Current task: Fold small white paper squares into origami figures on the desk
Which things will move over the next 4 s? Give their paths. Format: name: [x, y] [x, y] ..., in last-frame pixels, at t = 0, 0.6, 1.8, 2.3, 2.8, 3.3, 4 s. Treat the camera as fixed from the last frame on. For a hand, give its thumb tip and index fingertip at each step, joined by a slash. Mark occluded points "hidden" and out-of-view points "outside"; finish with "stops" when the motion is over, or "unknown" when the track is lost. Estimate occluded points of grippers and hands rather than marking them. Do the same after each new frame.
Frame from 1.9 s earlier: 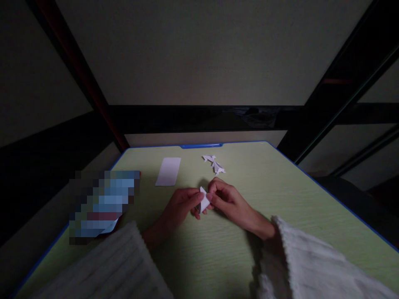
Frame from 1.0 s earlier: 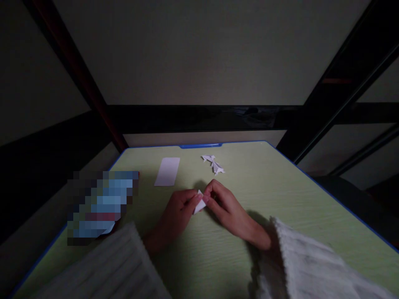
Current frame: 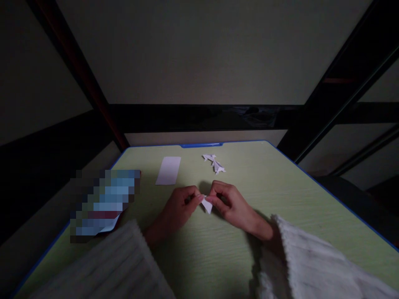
small creased white origami paper: [206, 203] [208, 199] [201, 209] [197, 198] [204, 200] stops
left hand: [203, 196]/[195, 207] [202, 193]/[195, 207] [209, 200]/[196, 213] [200, 189]/[195, 192] [202, 187]/[203, 208] [205, 191]/[207, 189] [207, 195]/[201, 200]
right hand: [206, 197]/[214, 205] [206, 193]/[213, 205] [205, 207]/[219, 221] [212, 190]/[215, 204] [210, 193]/[215, 193] [211, 191]/[216, 191] [210, 187]/[214, 192]

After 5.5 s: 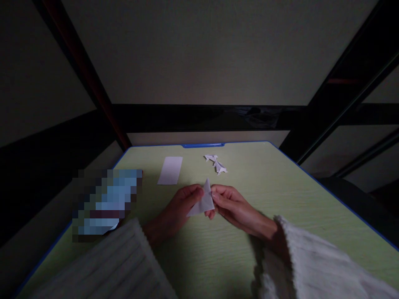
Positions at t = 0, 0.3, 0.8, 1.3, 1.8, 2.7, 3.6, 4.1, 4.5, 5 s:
small creased white origami paper: [204, 201] [204, 201] [207, 199] [206, 191] [209, 194] [203, 191] [212, 199] [208, 208] [207, 213] [211, 201]
left hand: [206, 190]/[207, 205] [206, 189]/[207, 205] [207, 193]/[205, 193] [204, 189]/[207, 200] [209, 195]/[211, 200] [190, 178]/[190, 184] [204, 191]/[207, 186] [207, 194]/[203, 191] [207, 195]/[206, 196] [205, 192]/[205, 191]
right hand: [214, 194]/[209, 205] [213, 196]/[208, 205] [205, 198]/[213, 204] [209, 190]/[217, 200] [206, 194]/[213, 197] [208, 195]/[219, 200] [213, 187]/[212, 193] [211, 191]/[208, 196] [206, 201]/[209, 198] [216, 195]/[212, 189]

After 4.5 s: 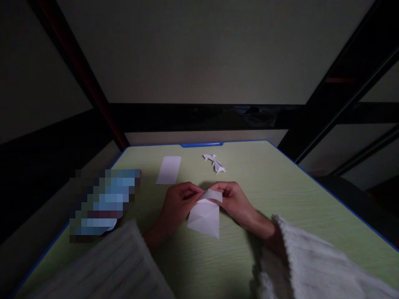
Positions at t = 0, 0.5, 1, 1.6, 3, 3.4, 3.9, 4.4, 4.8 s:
small creased white origami paper: [206, 213] [210, 200] [209, 213] [202, 216] [203, 208] [215, 214] [209, 210] [205, 215] [205, 210]
left hand: [205, 195]/[204, 196] [203, 192]/[203, 190] [208, 197]/[206, 204] [205, 191]/[200, 204] [203, 188]/[199, 198] [210, 197]/[206, 210] [204, 196]/[199, 201] stops
right hand: [204, 201]/[207, 198] [214, 194]/[210, 188] [208, 190]/[210, 196] [216, 188]/[214, 191] [219, 192]/[207, 187] [217, 192]/[215, 197] [214, 198]/[209, 196] [210, 194]/[212, 200] [209, 194]/[211, 195]

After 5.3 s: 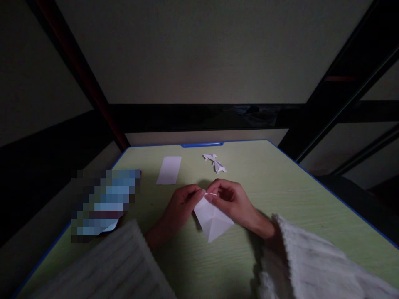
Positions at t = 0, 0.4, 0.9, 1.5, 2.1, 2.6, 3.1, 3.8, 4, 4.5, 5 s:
small creased white origami paper: [212, 216] [209, 212] [213, 212] [210, 216] [214, 209] [202, 194] [208, 195] [209, 187] [208, 189] [211, 191] [210, 200]
left hand: [205, 192]/[200, 204] [202, 189]/[197, 200] [205, 194]/[202, 202] [203, 191]/[197, 205] [206, 194]/[200, 209] [195, 183]/[195, 191] [200, 188]/[198, 197] [203, 191]/[197, 192] [203, 191]/[200, 192] [204, 192]/[205, 186] [202, 194]/[205, 193]
right hand: [205, 197]/[207, 196] [205, 198]/[208, 195] [207, 195]/[213, 199] [208, 195]/[215, 205] [212, 185]/[217, 195] [205, 198]/[214, 196] [211, 190]/[215, 180] [205, 198]/[207, 183] [205, 195]/[207, 192] [213, 188]/[212, 188] [214, 193]/[210, 190]

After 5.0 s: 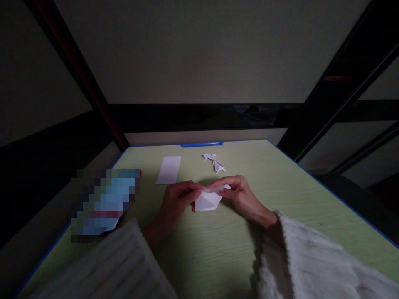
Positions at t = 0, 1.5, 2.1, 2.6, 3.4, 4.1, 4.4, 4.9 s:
left hand: [202, 193]/[205, 191] [203, 192]/[202, 201] [209, 195]/[212, 196] [204, 189]/[204, 194] [206, 192]/[206, 196] [203, 191]/[201, 192] [205, 193]/[205, 198] [206, 195]/[206, 199]
right hand: [214, 191]/[210, 188] [205, 196]/[209, 189] [209, 194]/[212, 187] [217, 193]/[210, 183] [211, 192]/[208, 190] [210, 194]/[213, 197] [210, 193]/[212, 202] [210, 193]/[216, 205]

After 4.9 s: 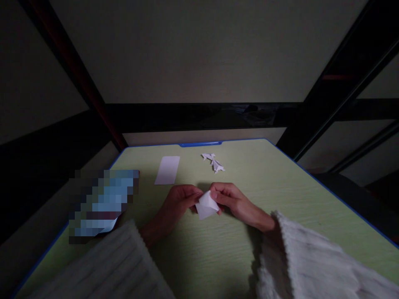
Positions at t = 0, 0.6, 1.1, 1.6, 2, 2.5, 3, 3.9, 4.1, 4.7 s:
small creased white origami paper: [207, 205] [203, 203] [200, 199] [199, 200] [200, 202] [201, 197] [206, 198] [209, 199] [199, 186] [201, 189]
left hand: [205, 195]/[205, 200] [204, 193]/[203, 197] [201, 187]/[200, 195] [200, 187]/[197, 199] [200, 190]/[199, 199] [200, 189]/[199, 200] [204, 194]/[201, 205] [205, 192]/[200, 204] [195, 183]/[191, 196] [197, 185]/[193, 195]
right hand: [209, 193]/[216, 206] [204, 201]/[207, 199] [206, 195]/[208, 196] [205, 195]/[208, 201] [204, 196]/[208, 201] [204, 190]/[210, 195] [204, 191]/[211, 198] [205, 186]/[212, 195] [204, 196]/[207, 188] [206, 196]/[210, 186]

